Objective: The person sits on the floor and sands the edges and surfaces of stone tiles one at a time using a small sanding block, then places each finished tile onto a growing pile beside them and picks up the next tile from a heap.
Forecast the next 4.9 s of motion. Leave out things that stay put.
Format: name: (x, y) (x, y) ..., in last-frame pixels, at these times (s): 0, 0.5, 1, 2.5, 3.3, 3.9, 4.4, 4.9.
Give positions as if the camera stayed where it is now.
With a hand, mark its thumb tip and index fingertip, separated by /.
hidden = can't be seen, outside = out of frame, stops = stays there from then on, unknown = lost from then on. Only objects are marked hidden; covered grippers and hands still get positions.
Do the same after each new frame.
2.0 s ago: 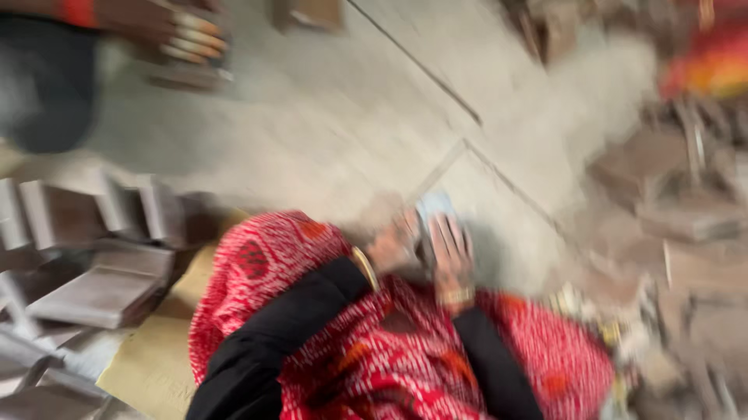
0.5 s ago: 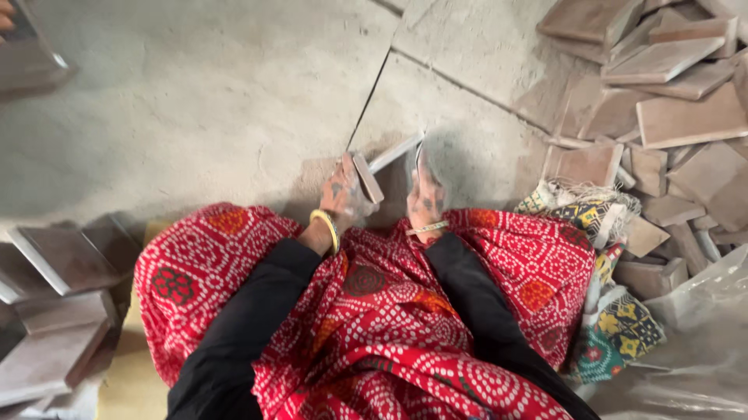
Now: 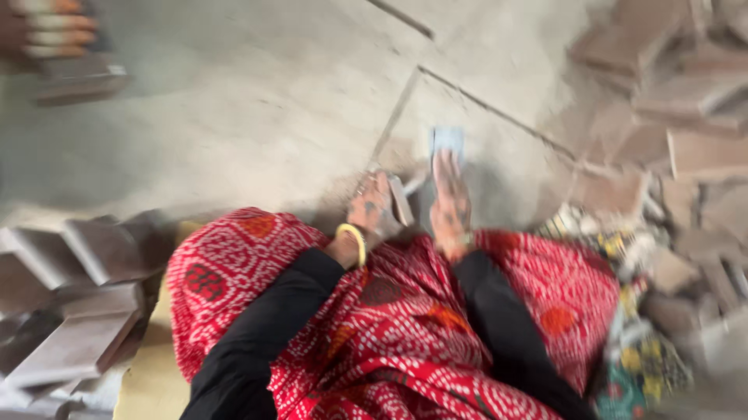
blue-grey sanding pad: (446, 149) (421, 162) (425, 162) (440, 156) (443, 139) (433, 136) (407, 142) (425, 134)
brown angled stone tile: (404, 196) (412, 190) (412, 187) (405, 184) (412, 163) (414, 147) (420, 156) (422, 148)
left hand: (400, 213)/(379, 169) (403, 205)/(397, 172) (403, 207)/(394, 172) (391, 201)/(394, 182) (414, 179)/(415, 149) (418, 171)/(411, 150) (424, 175)/(421, 148) (425, 175)/(416, 168)
right hand: (447, 198)/(438, 157) (438, 191)/(419, 171) (453, 181)/(428, 166) (444, 200)/(430, 169) (449, 151)/(452, 137) (429, 150)/(434, 138) (422, 158)/(412, 134) (428, 157)/(428, 134)

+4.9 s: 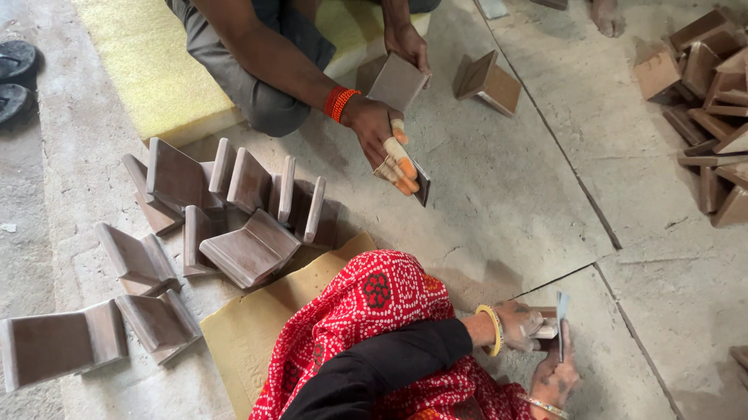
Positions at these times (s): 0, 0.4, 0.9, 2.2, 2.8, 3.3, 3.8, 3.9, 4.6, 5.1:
blue-grey sanding pad: (562, 320) (562, 315) (566, 319) (498, 313) (512, 294) (496, 281) (501, 309) (505, 323) (517, 299) (505, 324)
brown angled stone tile: (543, 325) (548, 326) (546, 323) (505, 322) (496, 310) (505, 318) (511, 327) (509, 329) (513, 316) (511, 324)
left hand: (532, 349)/(524, 336) (534, 348)/(537, 322) (534, 345)/(530, 333) (500, 274)/(517, 284) (485, 254)/(499, 272) (489, 272)/(502, 281) (502, 280)/(507, 272) (507, 285)/(498, 284) (508, 284)/(493, 289) (509, 290)/(502, 287)
right hand: (554, 339)/(564, 322) (558, 337)/(563, 325) (557, 343)/(564, 333) (478, 352)/(493, 321) (483, 315)/(503, 292) (470, 316)/(452, 330) (485, 329)/(500, 310) (483, 344)/(499, 324) (503, 307)/(517, 293) (494, 338)/(505, 323)

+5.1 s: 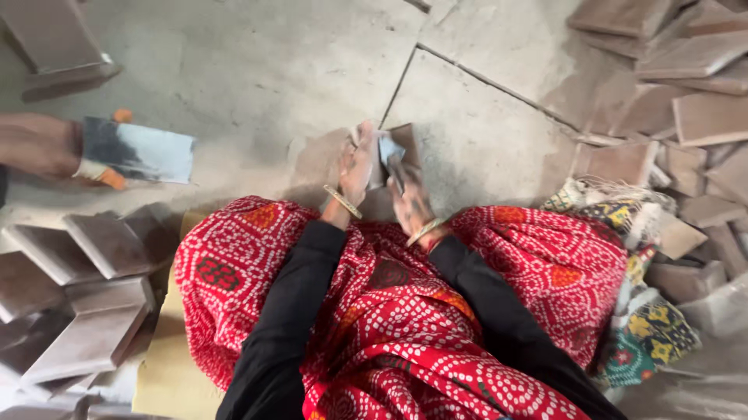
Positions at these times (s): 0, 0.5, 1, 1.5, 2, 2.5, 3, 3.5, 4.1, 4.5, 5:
blue-grey sanding pad: (390, 156) (374, 150) (372, 184) (383, 173) (373, 163) (364, 170) (401, 141) (399, 119) (408, 110) (420, 124) (404, 118)
brown angled stone tile: (395, 152) (387, 148) (386, 152) (385, 150) (385, 141) (386, 143) (409, 147) (413, 136) (411, 143) stops
left hand: (366, 127)/(369, 126) (326, 129)/(365, 122) (350, 122)/(367, 129) (342, 126)/(372, 135) (324, 131)/(357, 134) (324, 127)/(360, 131) (388, 121)/(390, 124) (395, 115)/(400, 122) (400, 113)/(399, 122) (386, 107)/(411, 105) (392, 116)/(422, 135)
right hand: (389, 175)/(391, 154) (376, 186)/(383, 156) (379, 206)/(387, 175) (384, 204)/(393, 177) (382, 201)/(385, 164) (377, 200)/(379, 164) (404, 167)/(403, 172) (407, 142)/(401, 129) (408, 124)/(406, 128) (415, 127)/(410, 120) (408, 146)/(410, 119)

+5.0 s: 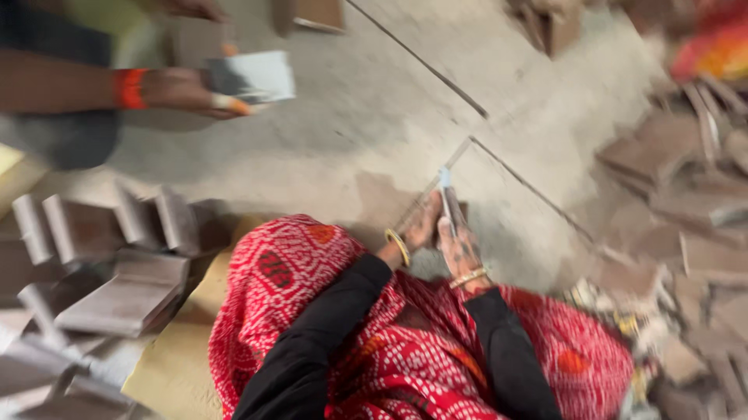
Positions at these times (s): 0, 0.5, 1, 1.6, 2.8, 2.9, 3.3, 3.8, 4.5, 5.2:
blue-grey sanding pad: (446, 195) (449, 211) (450, 234) (434, 213) (437, 195) (417, 218) (436, 226) (434, 202) (430, 212) (440, 257)
brown angled stone tile: (446, 219) (443, 227) (441, 231) (424, 234) (436, 228) (440, 237) (439, 238) (429, 223) stops
left hand: (437, 191)/(455, 214) (437, 231)/(450, 209) (430, 231)/(439, 211) (424, 247)/(437, 222) (400, 201)/(433, 204) (395, 197)/(431, 202) (426, 211)/(429, 214) (424, 201)/(423, 215) (423, 204)/(424, 200) (415, 209)/(413, 203)
right hand: (445, 218)/(450, 197) (447, 235)/(454, 210) (444, 257)/(453, 232) (447, 253)/(444, 213) (416, 230)/(435, 203) (407, 246)/(426, 215) (423, 248)/(442, 221) (430, 225)/(437, 202) (428, 236)/(436, 212) (419, 289)/(445, 250)

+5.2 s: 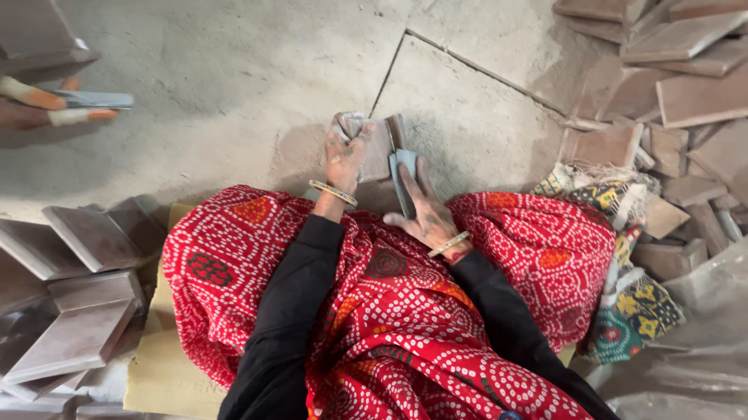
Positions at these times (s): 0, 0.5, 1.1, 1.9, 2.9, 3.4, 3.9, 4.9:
blue-grey sanding pad: (404, 177) (404, 181) (403, 152) (384, 154) (392, 148) (384, 136) (408, 114) (389, 139)
brown angled stone tile: (376, 148) (374, 147) (369, 146) (356, 151) (364, 144) stops
left hand: (365, 132)/(361, 125) (370, 129)/(359, 118) (378, 129)/(357, 120) (354, 148)/(339, 128) (331, 79)/(350, 65) (402, 241)/(398, 233) (426, 219)/(420, 211) (425, 233)/(418, 226)
right hand: (391, 216)/(407, 167) (421, 193)/(404, 160) (403, 147)/(418, 122) (392, 139)/(397, 120) (391, 133)/(410, 103) (391, 126)/(390, 103) (405, 105)/(415, 91) (383, 122)/(408, 95)

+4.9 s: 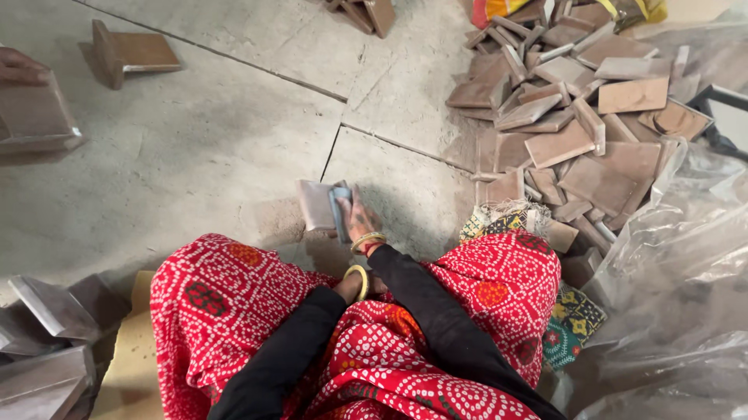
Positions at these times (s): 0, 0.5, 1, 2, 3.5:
blue-grey sanding pad: (341, 212) (342, 216) (348, 228) (369, 232) (417, 197)
brown angled stone tile: (319, 204) (319, 204) (330, 205) (348, 207) (348, 207)
left hand: (388, 295)/(381, 290) (365, 306)/(355, 300) (340, 191)/(317, 184) (343, 307)/(346, 300) (384, 235)/(385, 236)
right hand: (334, 199)/(353, 176) (339, 201)/(357, 184) (348, 217)/(362, 198) (364, 208)/(367, 203) (427, 190)/(451, 176)

